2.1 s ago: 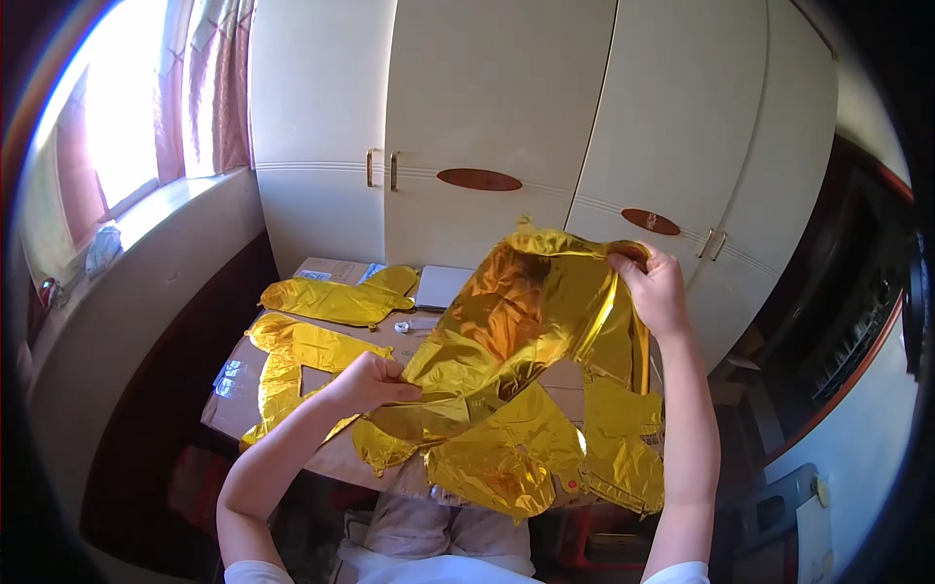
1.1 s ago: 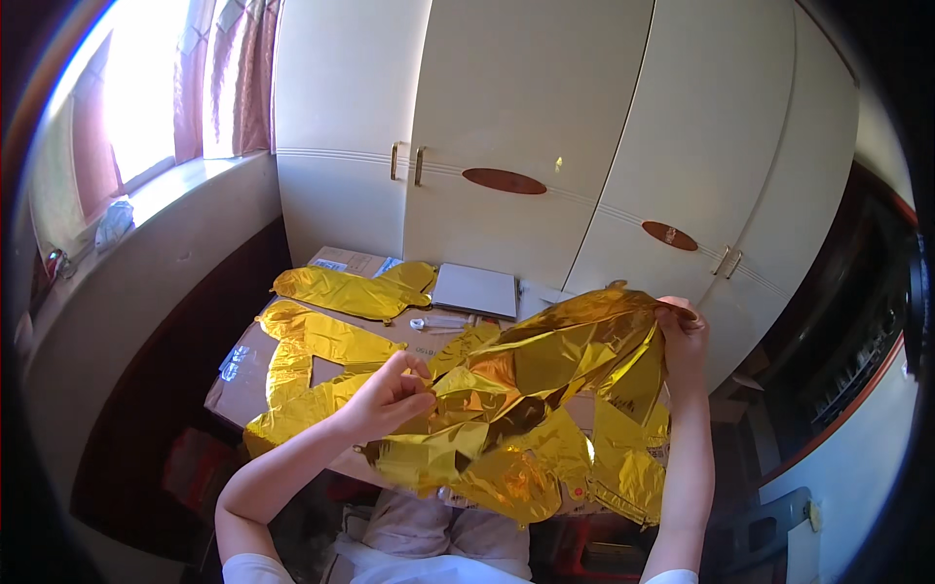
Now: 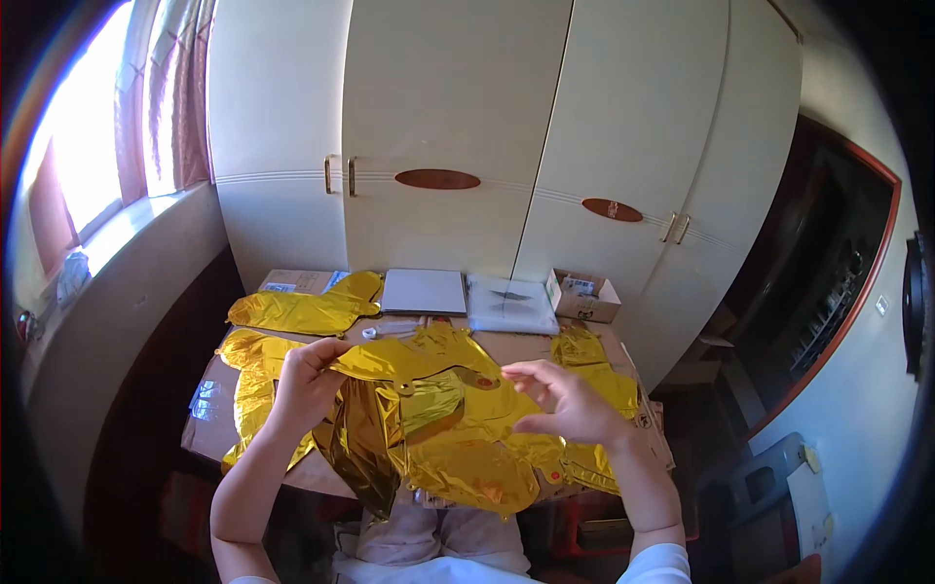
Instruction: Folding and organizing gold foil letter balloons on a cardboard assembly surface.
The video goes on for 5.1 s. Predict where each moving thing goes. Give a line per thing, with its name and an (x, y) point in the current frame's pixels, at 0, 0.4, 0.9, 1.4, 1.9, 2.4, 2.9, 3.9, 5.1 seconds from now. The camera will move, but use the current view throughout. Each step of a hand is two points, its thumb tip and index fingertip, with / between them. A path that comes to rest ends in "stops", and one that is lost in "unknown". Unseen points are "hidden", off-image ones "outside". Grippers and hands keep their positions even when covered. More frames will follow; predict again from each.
gold foil letter balloon: (402, 401) (390, 419) (384, 428) (384, 442) (388, 427) (437, 380) (480, 283) (470, 417) (470, 414)
left hand: (349, 365)/(359, 353) (346, 389)/(358, 375) (359, 407)/(365, 395) (359, 417)/(365, 405) (369, 407)/(373, 391) (415, 357)/(408, 340) (435, 280)/(433, 277) (424, 399)/(426, 378) unknown
right hand: (511, 426)/(506, 370) (465, 404)/(466, 376) (448, 420)/(443, 409) (453, 419)/(449, 414) (464, 404)/(467, 387) (524, 313)/(528, 311) (549, 275)/(564, 262) (477, 503)/(463, 495) (471, 496)/(464, 489)

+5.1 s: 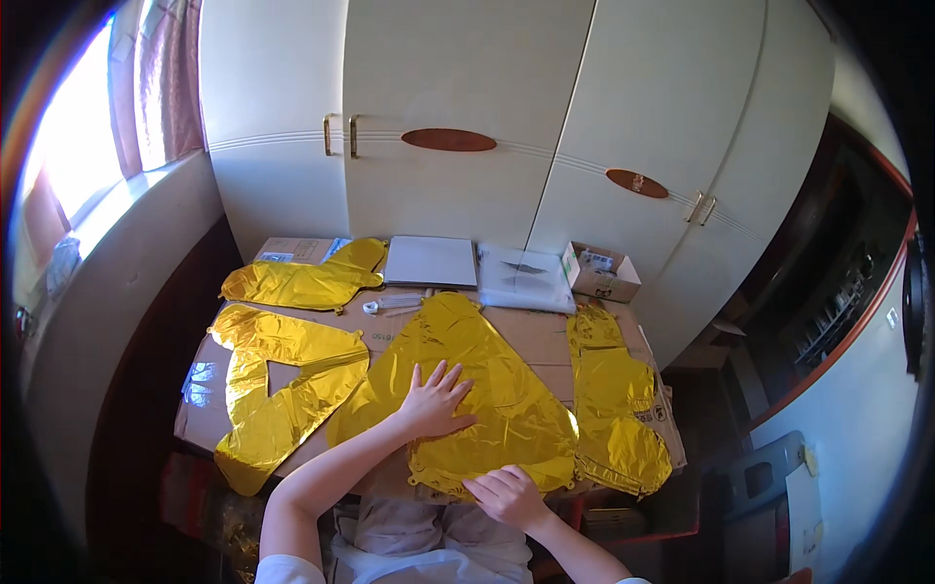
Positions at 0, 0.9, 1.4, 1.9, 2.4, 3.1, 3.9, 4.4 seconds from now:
right hand: (477, 491)/(470, 483) (500, 376)/(517, 357) (508, 404)/(501, 386) (489, 395)/(488, 377) (487, 405)/(485, 360) (487, 410)/(484, 360) stops

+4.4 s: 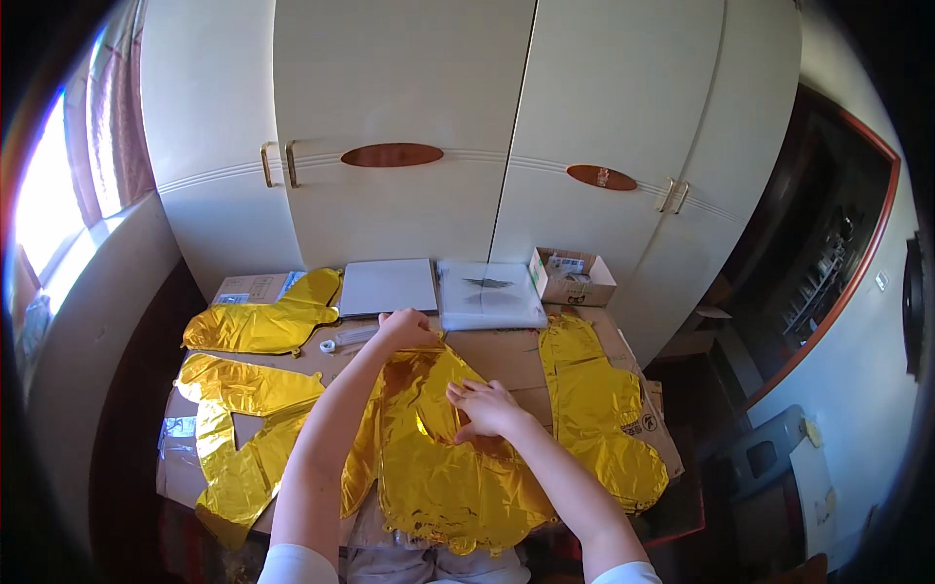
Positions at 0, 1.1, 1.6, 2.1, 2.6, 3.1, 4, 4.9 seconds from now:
gold foil letter balloon: (438, 442) (439, 437) (435, 438) (431, 435) (442, 443) (447, 446) (457, 448) (434, 445)
left hand: (434, 340)/(425, 332) (444, 362)/(436, 340) (448, 359)/(435, 326) (439, 349)/(434, 323) (437, 452)/(442, 421) (430, 453)/(440, 422) unknown
right hand: (457, 444)/(450, 391) (457, 444)/(451, 394) (459, 444)/(451, 393) (457, 443)/(447, 392) (459, 442)/(449, 390) (510, 457)/(527, 423) (545, 520)/(562, 520) (450, 530)/(447, 516)

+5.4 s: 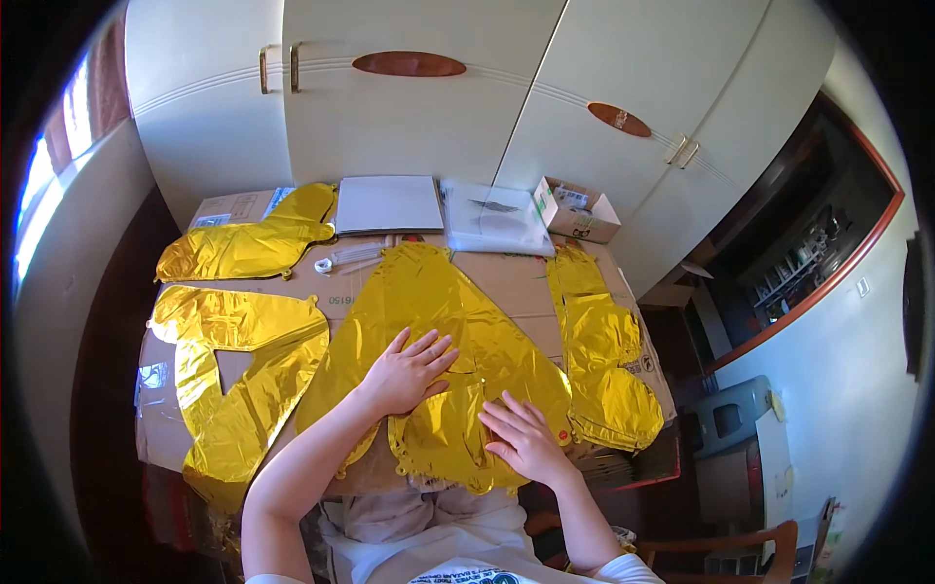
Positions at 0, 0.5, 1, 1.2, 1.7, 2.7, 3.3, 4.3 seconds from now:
left hand: (446, 386)/(452, 349) (445, 386)/(454, 348) (446, 384)/(453, 350) (444, 381)/(453, 350) (446, 380)/(454, 349) (445, 407)/(453, 348) stops
right hand: (487, 446)/(482, 414) (474, 446)/(470, 408) (468, 439)/(470, 399) (467, 437)/(472, 399) (461, 433)/(471, 399) (484, 437)/(483, 394) (479, 444)/(477, 397) (478, 446)/(472, 404)

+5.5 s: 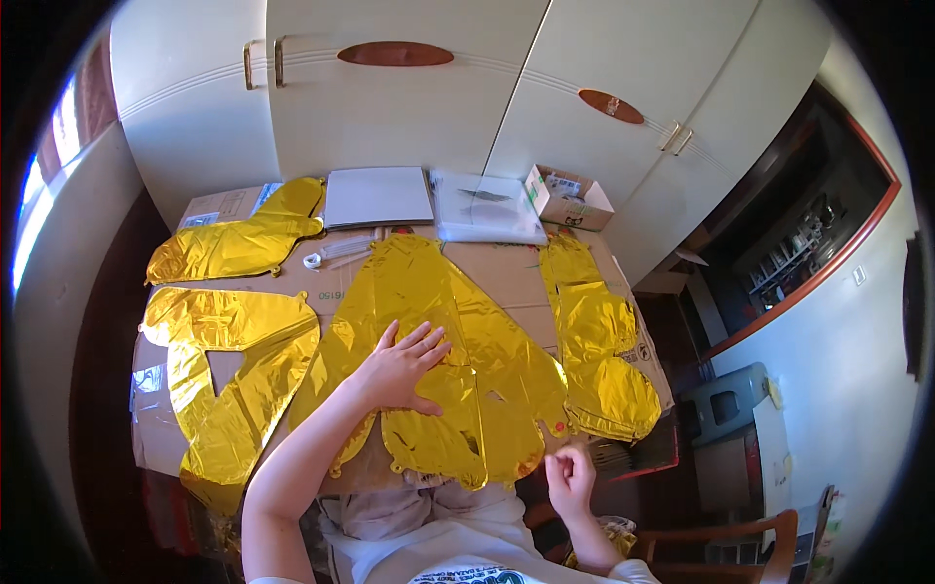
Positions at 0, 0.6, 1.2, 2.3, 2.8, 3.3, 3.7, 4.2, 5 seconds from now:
right hand: (542, 457)/(550, 458) (505, 473)/(509, 473) (505, 461)/(517, 466) (509, 466)/(512, 457) (475, 470)/(484, 467) (519, 456)/(528, 446) (520, 456)/(532, 453) (525, 455)/(534, 447) (493, 454)/(503, 449)

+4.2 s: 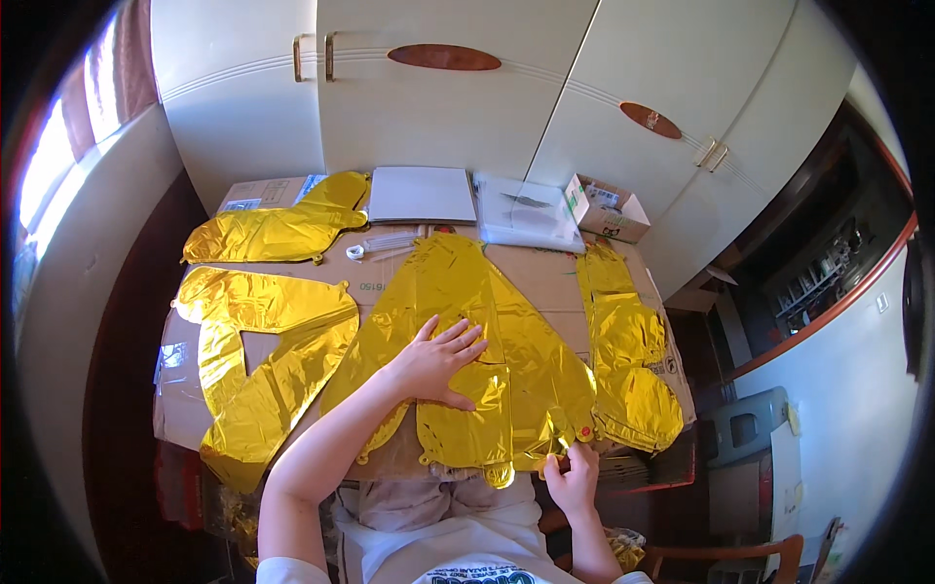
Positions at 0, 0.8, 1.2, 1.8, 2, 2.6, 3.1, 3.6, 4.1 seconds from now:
right hand: (550, 458)/(559, 451) (520, 454)/(531, 450) (490, 475)/(492, 460) (498, 443)/(502, 403) (489, 449)/(495, 406) (487, 457)/(488, 410) (498, 476)/(482, 395) (502, 486)/(499, 424) (501, 452)/(506, 438)

